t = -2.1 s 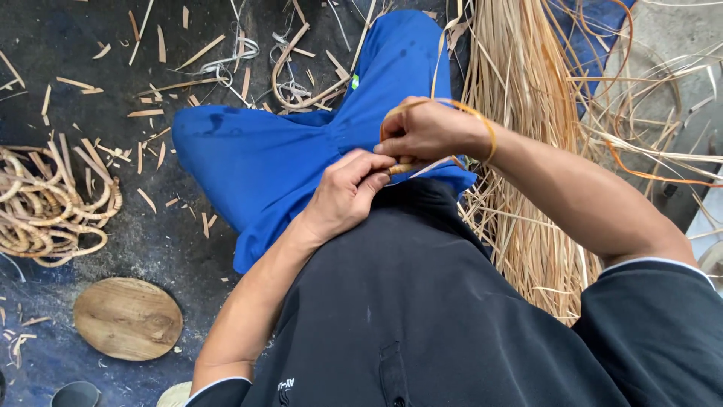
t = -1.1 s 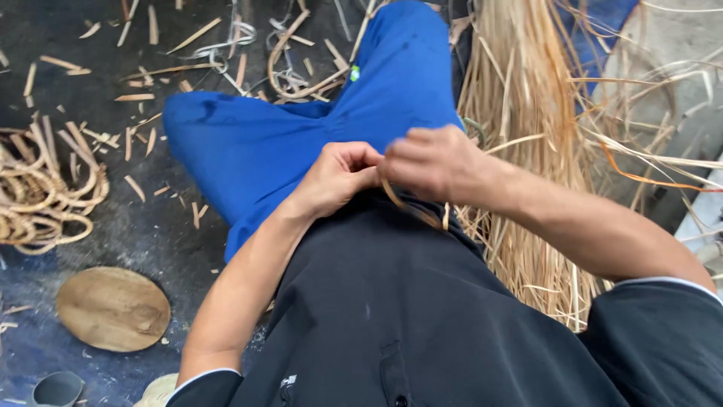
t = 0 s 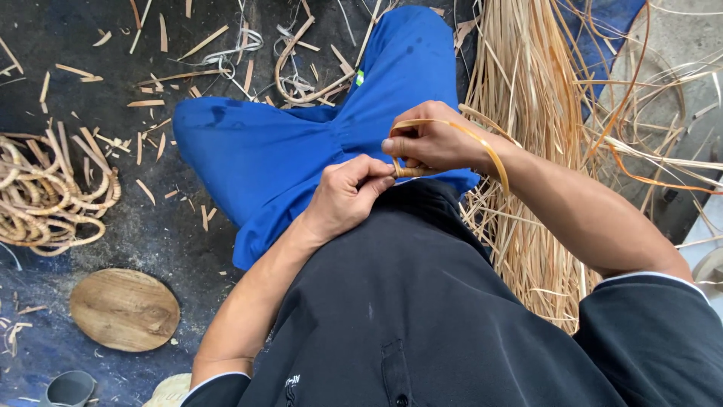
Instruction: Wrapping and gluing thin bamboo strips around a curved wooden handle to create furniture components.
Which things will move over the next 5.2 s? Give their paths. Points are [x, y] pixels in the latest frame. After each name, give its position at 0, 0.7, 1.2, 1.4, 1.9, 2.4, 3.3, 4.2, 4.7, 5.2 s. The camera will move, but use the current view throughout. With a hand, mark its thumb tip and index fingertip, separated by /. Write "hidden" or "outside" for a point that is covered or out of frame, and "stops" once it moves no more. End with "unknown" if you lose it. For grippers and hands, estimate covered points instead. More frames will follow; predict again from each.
curved wooden handle: [407, 172] [392, 160] [386, 162] [383, 163] [403, 170] [394, 159] [408, 170] [397, 156] [390, 152] [399, 161]
thin bamboo strip: [480, 139] [456, 159] [479, 131] [436, 196] [433, 166] [452, 184] [434, 150] [493, 129] [467, 122] [467, 73]
left hand: [388, 179]/[389, 172] [378, 167]/[383, 163] [383, 164]/[385, 162] [389, 173]/[391, 164] [386, 173]/[389, 159] [381, 166]/[382, 162] [398, 179]/[400, 174] [385, 164]/[391, 157] [377, 161]/[381, 156] [388, 164]/[388, 162]
right hand: [383, 145]/[390, 149] [514, 127]/[531, 129] [394, 187]/[381, 177] [388, 156]/[389, 148] [387, 147]/[397, 163] [524, 121]/[529, 117] [396, 149]/[398, 145] [568, 101]/[574, 106] [392, 179]/[399, 167] [396, 182]/[399, 183]

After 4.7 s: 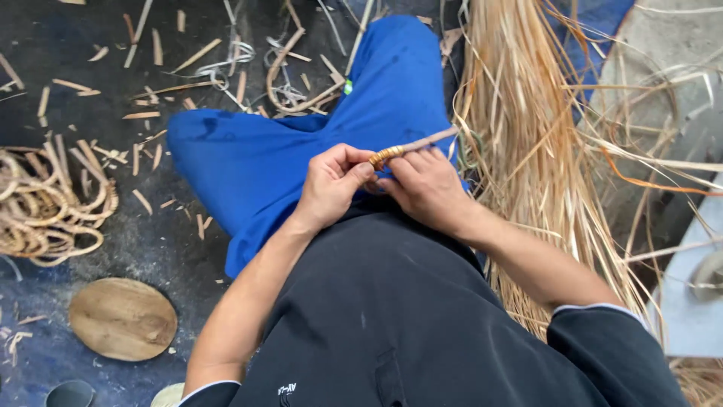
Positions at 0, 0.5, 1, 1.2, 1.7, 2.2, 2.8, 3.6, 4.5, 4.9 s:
curved wooden handle: [384, 155] [392, 163] [379, 161] [359, 155] [338, 139] [342, 145] [358, 162] [334, 139] [331, 135] [334, 146]
thin bamboo strip: [458, 124] [456, 76] [437, 89] [441, 90] [425, 92] [398, 101] [390, 145] [368, 142] [325, 110] [321, 119]
left hand: [371, 164]/[375, 159] [382, 167]/[382, 165] [364, 172]/[369, 158] [344, 165]/[347, 154] [329, 152]/[330, 143] [329, 155]/[333, 147] [346, 170]/[340, 166] [321, 148]/[325, 139] [318, 145]/[323, 137] [324, 150]/[329, 143]
right hand: [385, 181]/[392, 170] [389, 184]/[392, 185] [381, 181]/[381, 182] [360, 173]/[357, 181] [367, 180]/[359, 161] [359, 181]/[340, 168] [343, 148]/[345, 139] [397, 127]/[401, 93] [348, 181]/[328, 172] [340, 178]/[325, 169]

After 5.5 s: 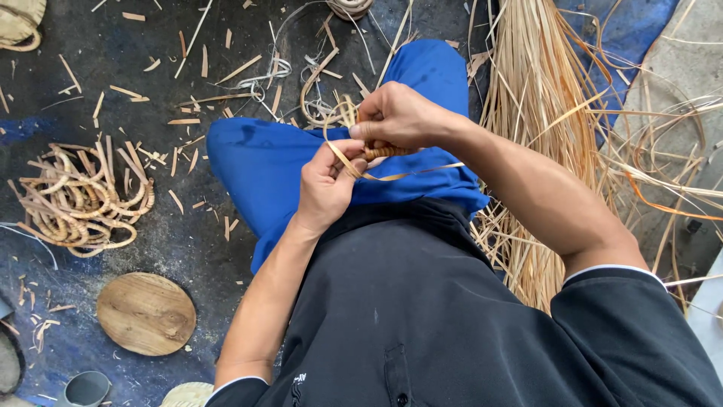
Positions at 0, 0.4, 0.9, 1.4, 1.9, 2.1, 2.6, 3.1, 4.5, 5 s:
curved wooden handle: [381, 151] [359, 167] [365, 168] [381, 149] [386, 146] [388, 151] [366, 133] [367, 139] [394, 147] [412, 187]
thin bamboo strip: [367, 176] [338, 152] [347, 163] [362, 169] [362, 164] [363, 149] [375, 159] [395, 152] [466, 152] [434, 161]
left hand: [362, 160]/[360, 147] [354, 150]/[353, 145] [360, 156]/[363, 147] [362, 155]/[362, 146] [365, 155]/[361, 146] [365, 154]/[366, 147] [351, 142]/[353, 135] [352, 149]/[355, 142] [380, 171]/[381, 164] [398, 215]/[406, 192]
right hand: [352, 131]/[363, 140] [360, 152]/[363, 146] [370, 155]/[362, 149] [357, 119]/[367, 123] [357, 130]/[367, 137] [357, 136]/[368, 141] [387, 137]/[393, 134] [429, 113]/[422, 99] [385, 167]/[384, 169] [402, 220]/[414, 216]

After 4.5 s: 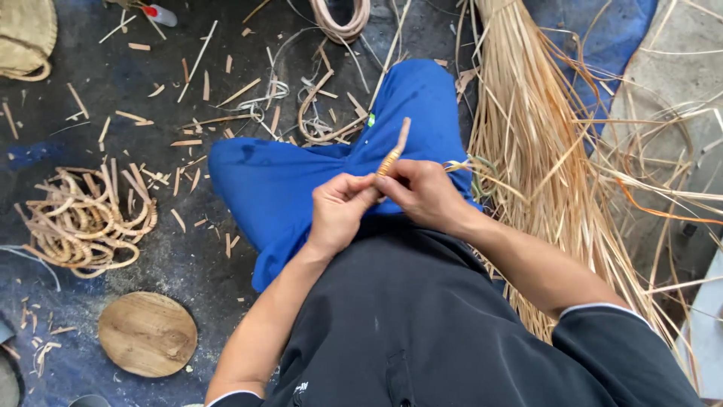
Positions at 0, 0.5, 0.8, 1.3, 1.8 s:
curved wooden handle: [387, 164] [405, 201] [386, 183] [366, 188] [346, 165]
thin bamboo strip: [454, 166] [425, 176] [416, 157] [382, 190] [363, 191]
left hand: [376, 188]/[376, 181] [393, 228]/[400, 205] [381, 202]/[382, 189] [360, 200]/[363, 188] [330, 176]/[336, 165]
right hand: [379, 183]/[379, 185] [397, 233]/[408, 229] [395, 206]/[394, 197] [391, 186]/[390, 202] [383, 201]/[381, 214]

